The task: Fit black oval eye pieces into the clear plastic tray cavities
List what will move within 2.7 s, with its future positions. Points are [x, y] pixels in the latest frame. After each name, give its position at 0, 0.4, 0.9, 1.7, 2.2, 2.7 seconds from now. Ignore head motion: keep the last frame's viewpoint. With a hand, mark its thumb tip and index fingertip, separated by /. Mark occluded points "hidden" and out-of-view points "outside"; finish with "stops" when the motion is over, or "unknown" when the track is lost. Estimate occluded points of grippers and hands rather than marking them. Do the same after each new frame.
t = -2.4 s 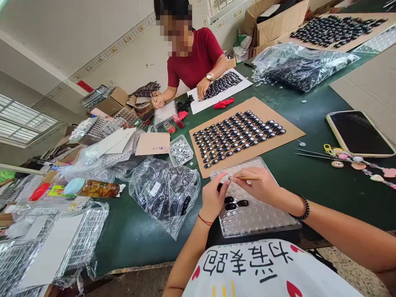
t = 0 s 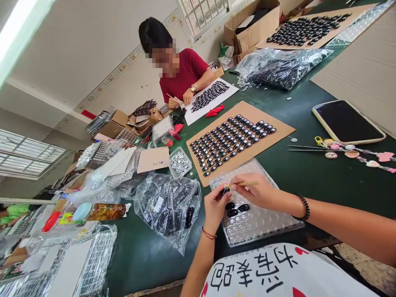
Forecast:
wooden picker stick: [243, 184] [240, 186] [240, 188] [238, 190] [241, 201] [239, 175]
left hand: [229, 192]/[227, 184] [230, 193]/[228, 184] [230, 193]/[229, 184] [230, 194]/[229, 186] [224, 189]/[228, 186] [219, 189]/[223, 187]
right hand: [233, 186]/[234, 189] [231, 188]/[234, 192] [231, 190]/[235, 194] [230, 191]/[234, 194] [229, 199]/[234, 199] [232, 177]/[237, 189]

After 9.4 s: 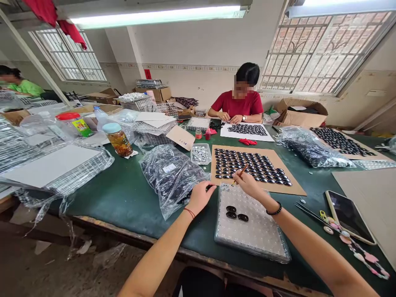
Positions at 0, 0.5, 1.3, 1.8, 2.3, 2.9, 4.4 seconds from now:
wooden picker stick: [241, 174] [261, 193] [273, 194] [286, 193] [273, 205] [268, 210] [261, 186]
black oval eye piece: [209, 187] [238, 196] [226, 181] [231, 188] [237, 196] [242, 200] [248, 190]
left hand: [216, 186]/[216, 187] [246, 197]/[247, 195] [237, 182]/[236, 183] [222, 162]/[225, 167] [249, 202]/[244, 202] [251, 204]/[249, 200] [239, 202]/[236, 200]
right hand: [233, 175]/[236, 182] [254, 191]/[251, 200] [262, 189]/[257, 196] [274, 189]/[265, 193] [260, 198]/[257, 202] [257, 201]/[254, 207] [251, 190]/[247, 189]

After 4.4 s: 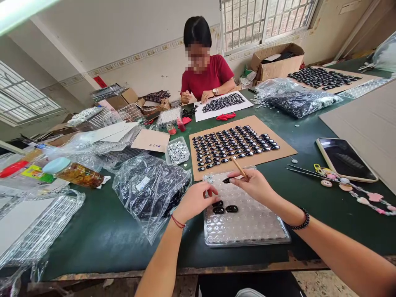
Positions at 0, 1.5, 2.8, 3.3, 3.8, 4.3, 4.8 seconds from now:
wooden picker stick: [240, 169] [222, 144] [245, 187] [248, 198] [248, 198] [251, 190] [244, 197]
black oval eye piece: [217, 203] [195, 178] [216, 195] [209, 188] [208, 190] [209, 191] [212, 192]
left hand: [220, 198]/[218, 196] [197, 173]/[198, 173] [228, 192]/[228, 200] [219, 185]/[220, 191] [219, 186]/[219, 192] [222, 188]/[222, 184] [221, 188]/[222, 196]
right hand: [230, 180]/[228, 178] [217, 149]/[220, 158] [232, 192]/[233, 194] [233, 198]/[230, 197] [233, 196]/[232, 198] [235, 190]/[233, 192] [232, 195]/[230, 197]

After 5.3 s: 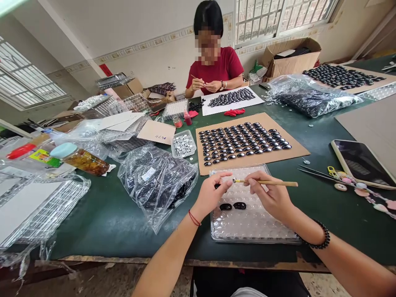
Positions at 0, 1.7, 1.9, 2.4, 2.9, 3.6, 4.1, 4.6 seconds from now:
wooden picker stick: [266, 182] [273, 164] [275, 163] [266, 179] [263, 182] [258, 184] [258, 184] [253, 170]
black oval eye piece: [217, 186] hidden [176, 139] [232, 182] [233, 182] [232, 182] [227, 179] [239, 187]
left hand: [231, 181]/[232, 176] [200, 142]/[199, 145] [191, 134]/[190, 137] [240, 188]/[237, 182] [241, 188]/[239, 179] [240, 188]/[239, 180] [232, 179]/[235, 178] [242, 184]/[243, 183]
right hand: [251, 181]/[246, 184] [271, 159]/[268, 164] [273, 158]/[268, 162] [252, 179]/[247, 179] [250, 183]/[247, 186] [247, 184]/[244, 187] [247, 183]/[242, 185] [246, 177]/[247, 180]

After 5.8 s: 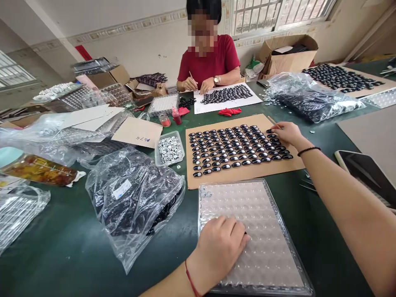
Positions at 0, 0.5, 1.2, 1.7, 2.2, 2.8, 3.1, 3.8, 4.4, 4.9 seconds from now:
wooden picker stick: [274, 123] [266, 121] [235, 190] [280, 211] [264, 233] [263, 218] [266, 210] [276, 215] [293, 211] [286, 214]
black oval eye piece: [245, 234] [234, 228] [224, 221] [218, 217] [216, 213] [214, 209] [209, 204] [211, 210] [210, 212] [209, 213]
left hand: [246, 237]/[239, 237] [245, 232]/[240, 229] [200, 188]/[205, 186] [232, 214]/[231, 198] [234, 218]/[237, 212] [222, 202]/[221, 211] [214, 194]/[216, 200] [232, 211]/[230, 200] [179, 147]/[180, 145] [230, 224]/[227, 219]
right hand: [272, 131]/[272, 131] [262, 119]/[253, 131] [221, 194]/[222, 191] [260, 209]/[257, 212] [245, 230]/[244, 231] [246, 218]/[241, 214] [251, 210]/[245, 208] [257, 216]/[250, 216] [278, 209]/[269, 210] [273, 213]/[261, 215]

